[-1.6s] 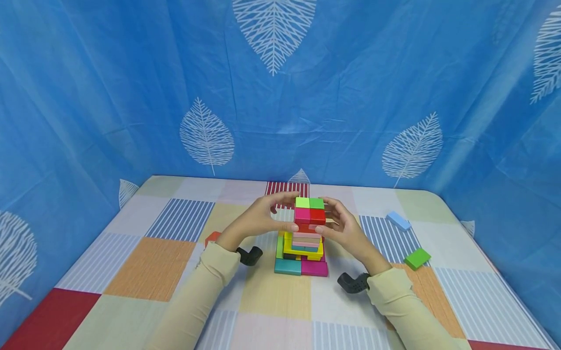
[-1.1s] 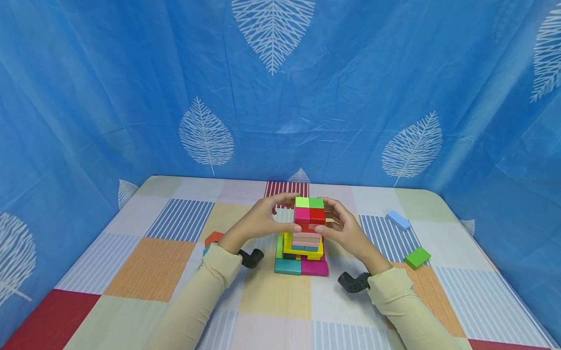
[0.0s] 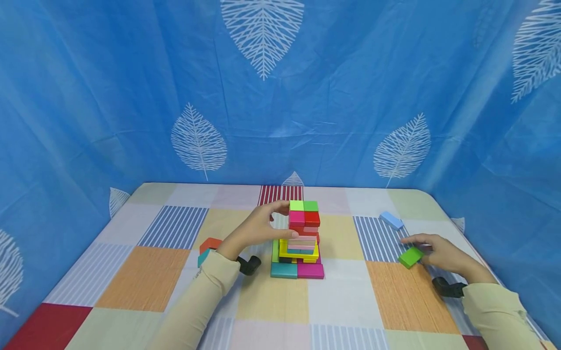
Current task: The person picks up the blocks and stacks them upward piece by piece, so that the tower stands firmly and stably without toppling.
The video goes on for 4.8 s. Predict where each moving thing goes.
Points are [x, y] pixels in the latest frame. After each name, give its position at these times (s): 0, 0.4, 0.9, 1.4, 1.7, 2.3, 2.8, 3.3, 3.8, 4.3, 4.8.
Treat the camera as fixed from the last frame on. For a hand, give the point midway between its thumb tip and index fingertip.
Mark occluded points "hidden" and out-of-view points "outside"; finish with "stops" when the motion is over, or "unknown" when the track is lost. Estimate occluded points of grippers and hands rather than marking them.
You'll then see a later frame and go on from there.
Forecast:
green rectangular block: [410, 257] [402, 253] [361, 214] [318, 198] [305, 201] stops
light blue rectangular block: [391, 221] [391, 221] [391, 221] [391, 221] [391, 221] [391, 221] [391, 221] [391, 221] [391, 220] [383, 207] [352, 196]
right hand: [417, 253] [410, 255] [372, 219] [329, 199] [315, 201] [325, 198] [371, 203] [406, 213] [404, 226] [397, 209] [367, 199]

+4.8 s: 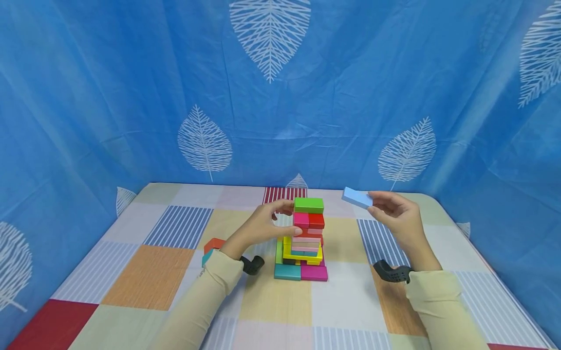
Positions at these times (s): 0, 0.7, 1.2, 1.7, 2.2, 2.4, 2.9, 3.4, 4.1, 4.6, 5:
light blue rectangular block: [358, 198] [320, 218] [312, 217] stops
orange triangular block: [214, 245] [214, 245] [214, 245] [214, 245] [214, 245] [214, 245] [214, 245] [214, 245] [219, 242] [224, 228] [260, 200]
left hand: [301, 218] [301, 218] [300, 214] [299, 211] [299, 213] [298, 214] [298, 214] [257, 215] [221, 241] [226, 232] [258, 200]
right hand: [372, 202] [336, 221] [329, 220] [325, 211] [324, 212] stops

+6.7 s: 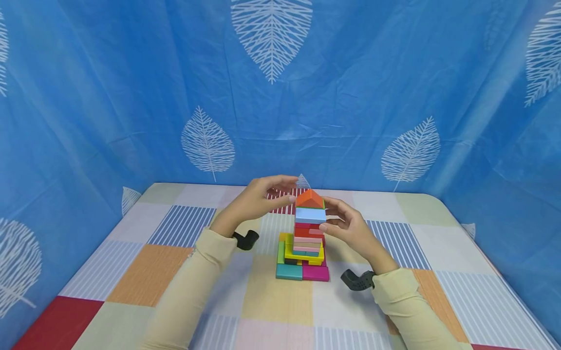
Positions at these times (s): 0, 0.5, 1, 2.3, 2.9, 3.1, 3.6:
teal triangular block: [216, 258] [216, 258] [216, 256] [257, 217] [295, 206] [302, 209] [307, 212]
left hand: [297, 192] [239, 209] [215, 250] [258, 218] [295, 206] [302, 210] [299, 211]

